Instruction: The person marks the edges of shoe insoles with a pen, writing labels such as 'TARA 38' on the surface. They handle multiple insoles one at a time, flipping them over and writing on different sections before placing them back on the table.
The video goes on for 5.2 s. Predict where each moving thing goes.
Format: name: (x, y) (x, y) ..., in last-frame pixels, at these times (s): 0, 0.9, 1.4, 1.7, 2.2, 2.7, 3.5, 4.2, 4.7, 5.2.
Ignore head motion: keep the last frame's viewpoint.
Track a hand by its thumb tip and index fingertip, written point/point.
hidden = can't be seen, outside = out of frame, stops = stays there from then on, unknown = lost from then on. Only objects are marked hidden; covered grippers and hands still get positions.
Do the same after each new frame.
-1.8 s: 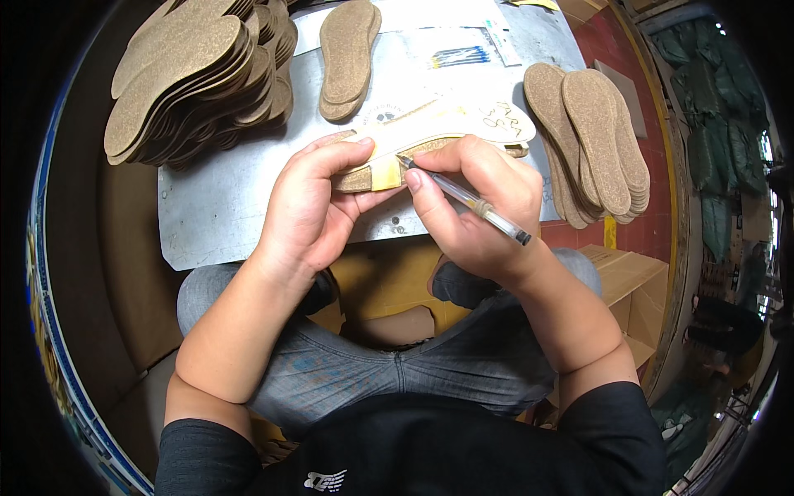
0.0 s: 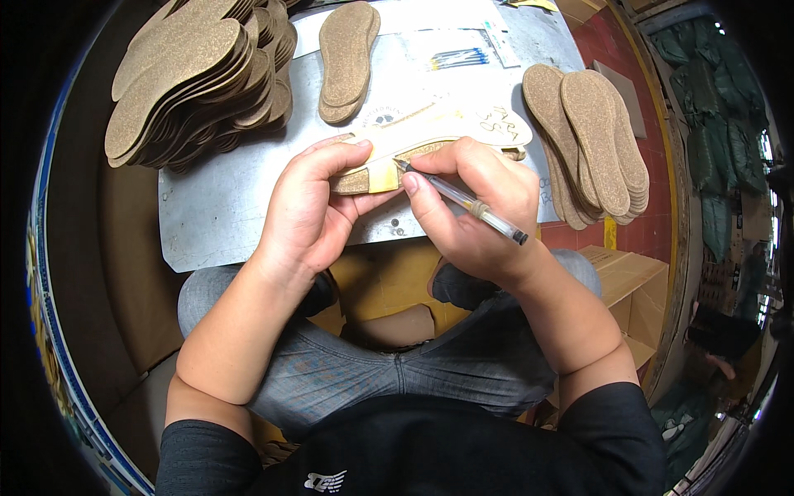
yellow insole template with tabs: (426, 130) (425, 131) (425, 132) (426, 131) (427, 125) (424, 117) (424, 111) (423, 112) (425, 115) (426, 119)
left hand: (358, 140)/(378, 139) (358, 141)/(375, 142) (358, 141)/(376, 142) (359, 143)/(377, 142) (360, 140)/(379, 134) (357, 136)/(372, 125) (348, 133)/(369, 120) (351, 132)/(369, 119) (353, 134)/(371, 120) (355, 136)/(374, 126)

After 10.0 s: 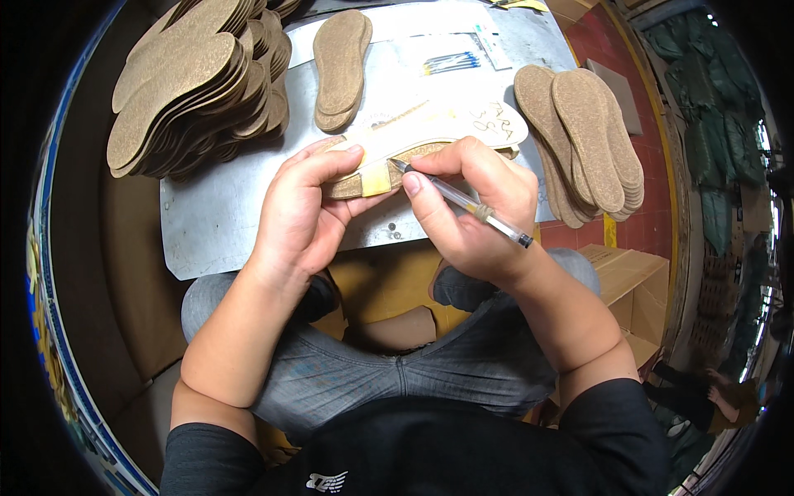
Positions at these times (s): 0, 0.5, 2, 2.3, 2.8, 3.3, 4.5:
clear ballpoint pen: (463, 202) (469, 202) (448, 228) (445, 228) (438, 227) (420, 227) (422, 231)
yellow insole template with tabs: (419, 128) (415, 121) (412, 112) (411, 112) (410, 119) (397, 121) (396, 117)
brown cork insole: (417, 146) (414, 140) (412, 134) (411, 135) (412, 139) (404, 136) (403, 132)
left hand: (352, 146)/(370, 137) (343, 139)/(362, 129) (336, 135)/(359, 126) (334, 134)/(357, 125) (347, 142)/(362, 129) (347, 144)/(358, 129) (347, 138)/(356, 123)
right hand: (411, 179)/(420, 167) (417, 175)/(431, 166) (405, 197)/(418, 197) unknown

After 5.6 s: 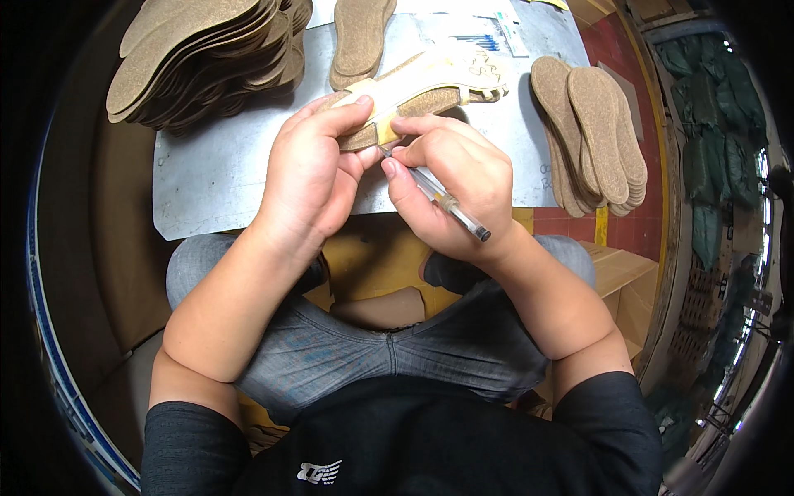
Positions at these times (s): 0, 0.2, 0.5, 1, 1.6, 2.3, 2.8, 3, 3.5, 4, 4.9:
yellow insole template with tabs: (416, 81) (417, 82) (416, 81) (416, 80) (416, 82) (416, 83) (415, 85) (416, 88) (418, 95) (418, 101) (420, 117)
brown cork insole: (418, 98) (419, 100) (419, 99) (419, 99) (420, 101) (419, 101) (419, 103) (419, 105) (421, 110) (421, 116) (420, 125)
left hand: (363, 98)/(370, 88) (364, 97)/(372, 88) (363, 99)/(373, 88) (364, 97)/(372, 87) (365, 99)/(373, 90) (364, 101)/(373, 91) (366, 101)/(375, 90) (366, 102)/(377, 91) (371, 103)/(380, 98) (374, 106)/(383, 100) (387, 118)/(388, 117)

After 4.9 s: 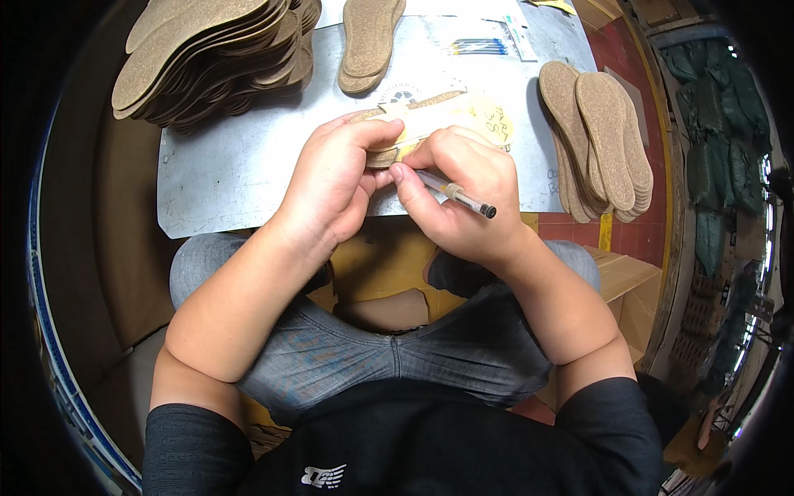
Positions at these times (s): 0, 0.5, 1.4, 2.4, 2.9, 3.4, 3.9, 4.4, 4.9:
clear ballpoint pen: (447, 188) (442, 188) (460, 181) (485, 169) (588, 122) (572, 108) (594, 116) (584, 119) (548, 105)
yellow insole template with tabs: (429, 120) (430, 121) (435, 112) (444, 80) (466, 85) (469, 107) (481, 118) (479, 120) (465, 117)
brown cork insole: (428, 128) (428, 129) (435, 123) (448, 99) (471, 103) (475, 116) (492, 112) (493, 120) (477, 139)
left hand: (395, 121)/(396, 119) (393, 123)/(396, 122) (392, 115)/(395, 110) (371, 93)/(388, 89) (387, 96)/(397, 79) (402, 111)/(404, 86) (409, 124)/(413, 92) (405, 125)/(409, 94) (394, 116)/(401, 105)
right hand: (405, 173)/(417, 171) (403, 173)/(414, 171) (407, 162)/(420, 157) (433, 138)/(446, 124) (572, 81)/(566, 55) (552, 67)/(543, 62) (581, 73)/(558, 68) (563, 68)/(551, 88) (523, 70)/(524, 82)

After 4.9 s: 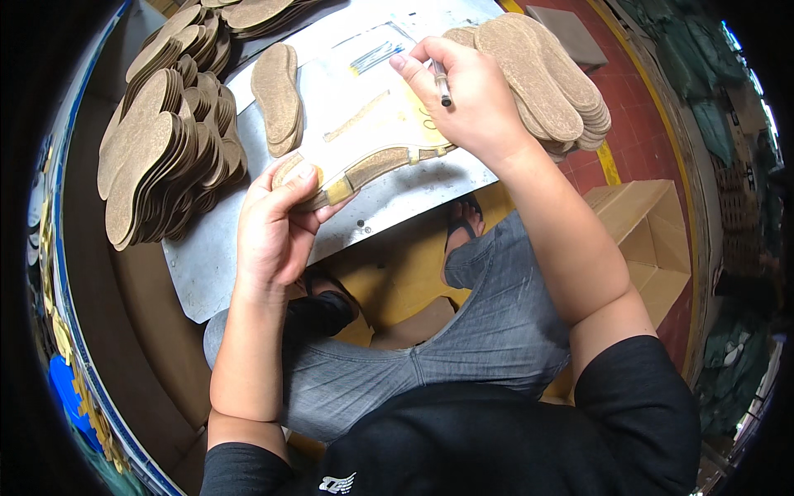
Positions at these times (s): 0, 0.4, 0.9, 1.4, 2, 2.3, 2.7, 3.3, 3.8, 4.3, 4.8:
clear ballpoint pen: (440, 79) (441, 82) (476, 63) (495, 60) (485, 65) (470, 81) (422, 92) (515, 48) (511, 26) (313, 136) (365, 119)
yellow insole template with tabs: (370, 134) (356, 122) (371, 77) (414, 57) (412, 77) (402, 139) (379, 185) (328, 157) (306, 162) (271, 184) (301, 158)
brown cork insole: (372, 153) (358, 148) (334, 139) (281, 103) (272, 93) stops
brown cork insole: (531, 81) (531, 81) (531, 81) (531, 81) (531, 81) (531, 81) (531, 81) (521, 58) (488, 56) (285, 100) (331, 84)
left hand: (307, 166)/(319, 150) (283, 160)/(306, 146) (244, 144)/(272, 136) (275, 149)/(283, 146) (304, 143)/(316, 149) (290, 141)/(301, 139) (355, 157)/(396, 169) (317, 144)/(340, 141) (290, 151)/(310, 144) (245, 171)/(275, 150) (283, 155)/(313, 141)
right hand: (394, 64)/(411, 71) (381, 74)/(395, 66) (425, 43)/(437, 48) (459, 33)/(479, 26) (451, 48)/(466, 42) (414, 94)/(427, 84) (372, 108)/(392, 90) (488, 86)/(500, 61) (476, 65)/(497, 38) (301, 120)/(320, 93) (322, 119)/(348, 107)

